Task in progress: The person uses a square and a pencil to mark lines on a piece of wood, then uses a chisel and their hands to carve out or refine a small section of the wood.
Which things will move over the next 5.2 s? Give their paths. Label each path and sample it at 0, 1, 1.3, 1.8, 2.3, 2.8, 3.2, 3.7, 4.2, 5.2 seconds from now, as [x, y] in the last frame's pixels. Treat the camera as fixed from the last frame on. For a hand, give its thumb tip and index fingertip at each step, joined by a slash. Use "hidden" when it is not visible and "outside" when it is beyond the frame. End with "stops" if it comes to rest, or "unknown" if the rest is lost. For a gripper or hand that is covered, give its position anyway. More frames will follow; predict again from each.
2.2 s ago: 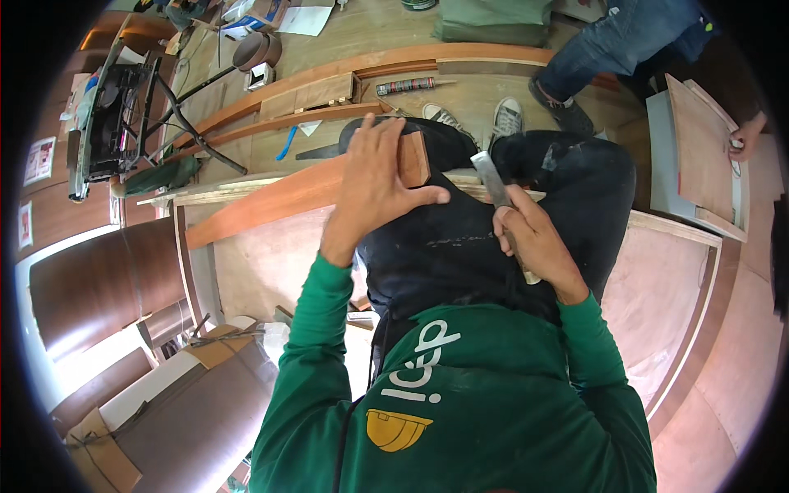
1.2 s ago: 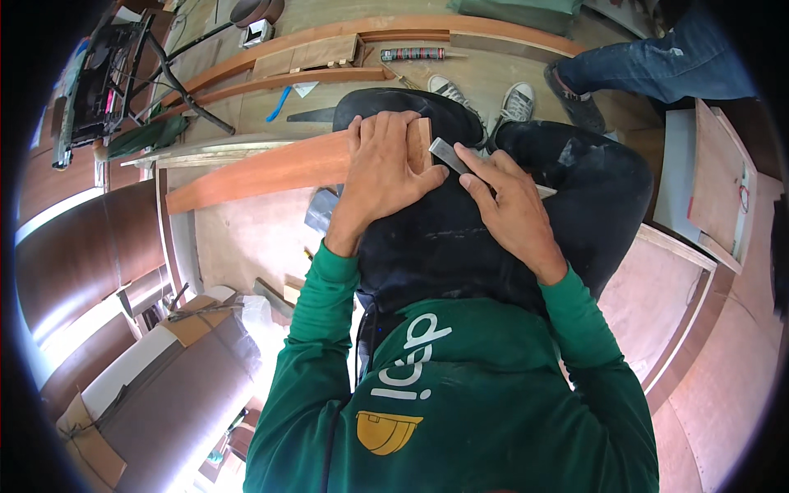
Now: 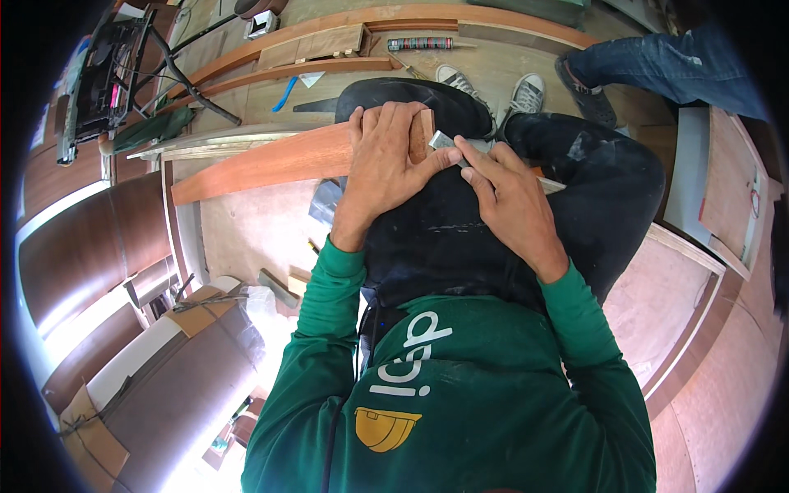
chisel with wooden handle: [481, 174] [478, 173] [477, 174] [474, 175] [475, 166] [473, 175] [475, 190] [472, 186] [470, 170] [470, 171]
left hand: [459, 162]/[421, 108] [458, 156]/[420, 110] [458, 161]/[420, 110] [459, 163]/[421, 114] [457, 148]/[423, 115] [459, 172]/[416, 109] [454, 184]/[418, 109] [456, 172]/[418, 109] [457, 159]/[418, 114] [451, 150]/[418, 118]
right hand: [470, 176]/[460, 142] [467, 175]/[460, 141] [465, 174]/[458, 141] [465, 175]/[457, 143] [464, 164]/[459, 132] [465, 176]/[460, 142] [465, 192]/[458, 159] [463, 188]/[455, 154] [459, 174]/[454, 140] [458, 170]/[453, 138]

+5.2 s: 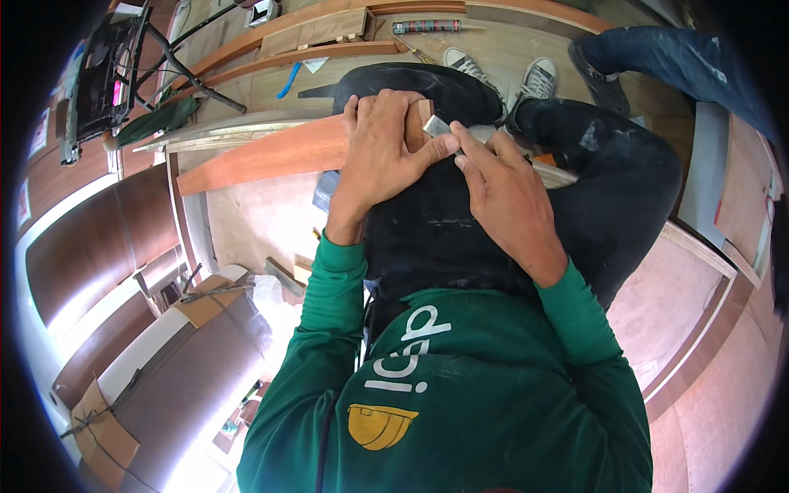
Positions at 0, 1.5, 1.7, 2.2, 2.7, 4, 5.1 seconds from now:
chisel with wooden handle: [475, 161] [470, 144] [470, 141] [468, 159] [473, 128] [454, 109] [456, 115]
left hand: [455, 139]/[421, 105] [457, 119]/[419, 110] [454, 117]/[417, 111] [451, 133]/[420, 108] [452, 137]/[420, 95] [428, 157]/[417, 89] [427, 154]/[415, 89]
right hand: [462, 161]/[458, 127] [460, 141]/[456, 108] [459, 139]/[457, 105] [458, 158]/[453, 125] [458, 113]/[473, 86] [419, 95]/[418, 93] [419, 98]/[429, 115]

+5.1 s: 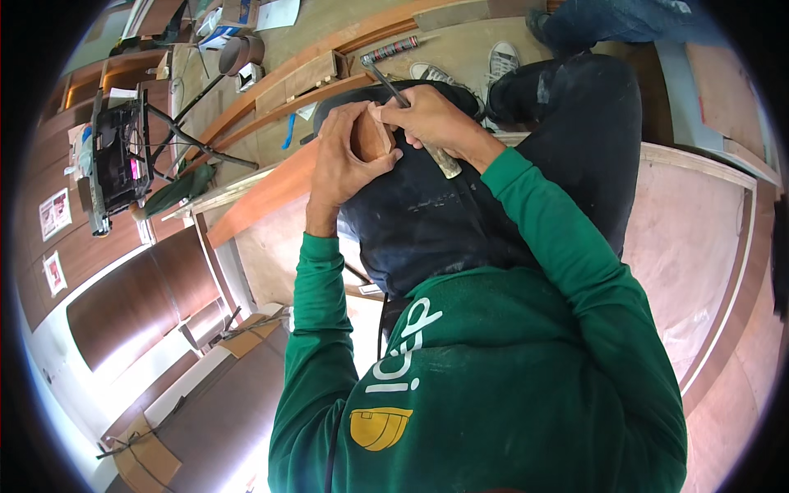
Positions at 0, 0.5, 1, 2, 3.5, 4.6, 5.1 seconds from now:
long reddish wooden plank: [286, 181] [269, 173] [258, 142] [291, 183] stops
chisel with wooden handle: [412, 113] [398, 124] [385, 105] [468, 141] [459, 159] stops
left hand: [398, 154]/[370, 103] [339, 162]/[324, 86] [292, 106]/[332, 76] [427, 130]/[371, 104] [431, 168]/[404, 101] [431, 162]/[404, 113] [428, 153]/[401, 110]
right hand: [374, 110]/[391, 122] [365, 103]/[353, 116] [337, 82]/[338, 99] [452, 141]/[447, 104] [447, 161]/[441, 129] stops

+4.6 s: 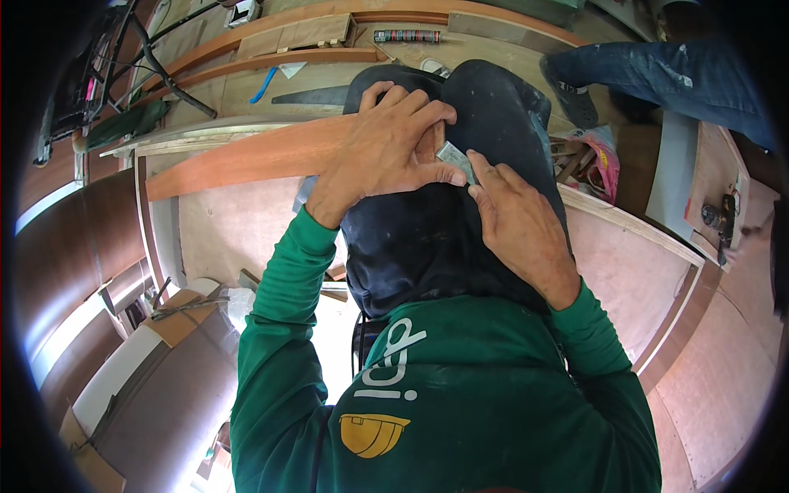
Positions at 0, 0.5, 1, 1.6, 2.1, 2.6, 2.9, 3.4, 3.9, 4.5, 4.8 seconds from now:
chisel with wooden handle: [486, 191] [487, 185] [487, 191] [482, 196] [480, 187] [476, 178] [475, 186] [475, 173] [476, 185] [474, 170] [476, 178]
left hand: [463, 183]/[447, 120] [463, 173]/[443, 115] [460, 186]/[443, 107] [461, 191]/[443, 107] [458, 181]/[439, 104] [456, 166]/[432, 105] [453, 181]/[435, 105] [458, 162]/[434, 104] [457, 176]/[436, 104] [457, 157]/[435, 97] [455, 170]/[437, 99]
right hand: [479, 188]/[478, 155] [474, 185]/[476, 151] [479, 191]/[478, 158] [474, 196]/[472, 162] [467, 187]/[468, 154] [460, 179]/[465, 145] [464, 186]/[467, 153] [461, 172]/[466, 139] [469, 182]/[468, 150] [459, 172]/[466, 137] [463, 178]/[466, 145]

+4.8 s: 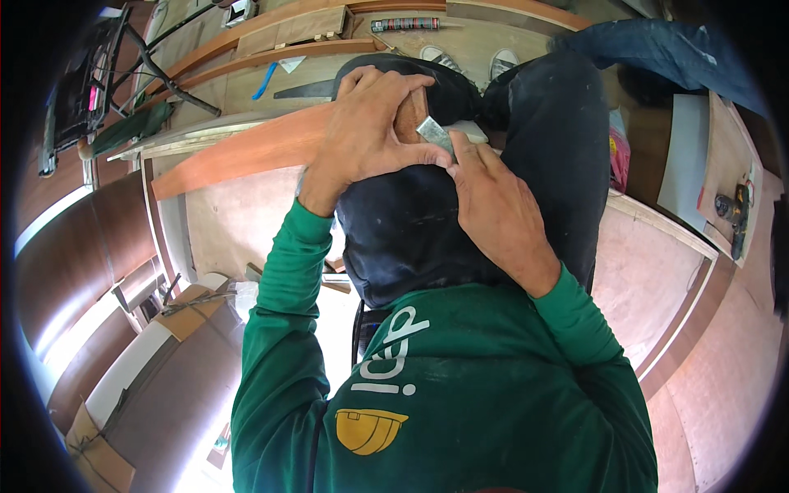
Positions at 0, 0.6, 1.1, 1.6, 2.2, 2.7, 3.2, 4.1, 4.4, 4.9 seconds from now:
chisel with wooden handle: [470, 168] [472, 157] [472, 160] [475, 161] [472, 147] [470, 152] [472, 152] [471, 146] stops
left hand: [447, 160]/[425, 88] [451, 147]/[421, 93] [449, 150]/[425, 95] [452, 151]/[423, 100] [454, 134]/[419, 98] [450, 136]/[420, 96] [453, 137]/[414, 102] [455, 127]/[413, 110] [454, 125]/[411, 109] [455, 128]/[412, 116]
right hand: [455, 168]/[459, 133] [460, 156]/[462, 122] [462, 160]/[462, 128] [464, 160]/[463, 126] [457, 148]/[462, 115] [455, 147]/[458, 116] [459, 148]/[460, 116] [457, 143]/[461, 116] [457, 141]/[461, 112] [460, 135]/[462, 111]

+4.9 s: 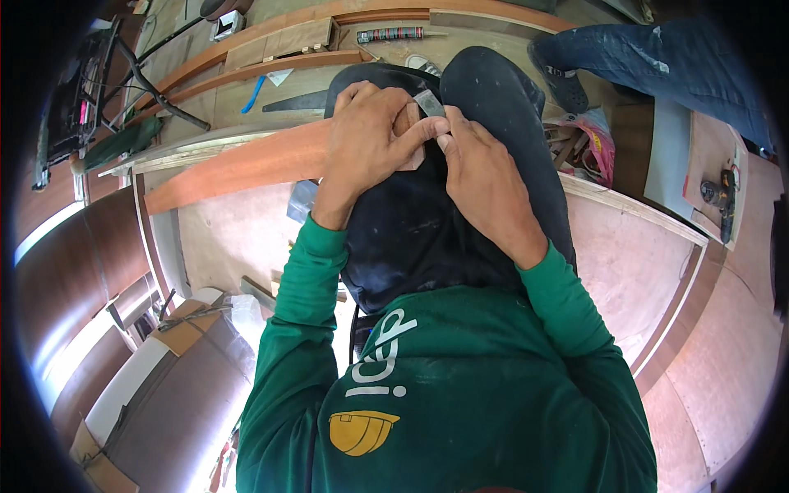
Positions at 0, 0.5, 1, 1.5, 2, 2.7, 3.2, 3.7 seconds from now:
long reddish wooden plank: [282, 154] [282, 152] [282, 152] [282, 153] [280, 153] [269, 157] [263, 157] [263, 133]
chisel with wooden handle: [457, 144] [459, 160] [460, 149] [455, 150] [458, 163] [454, 151] [489, 145] [498, 136]
small wood offcut: hidden hidden hidden hidden hidden [425, 120] [460, 106] [470, 102]
left hand: [444, 132]/[401, 123] [446, 146]/[402, 116] [445, 132]/[403, 116] [443, 132]/[403, 112] [436, 137]/[407, 105] [413, 102]/[414, 94] [397, 162]/[392, 91] [390, 133]/[379, 58]
right hand: [448, 139]/[450, 115] [448, 158]/[449, 129] [446, 148]/[451, 123] [445, 145]/[446, 124] [440, 146]/[440, 129] [428, 134]/[428, 117] [461, 121]/[464, 102] [475, 119]/[476, 100]

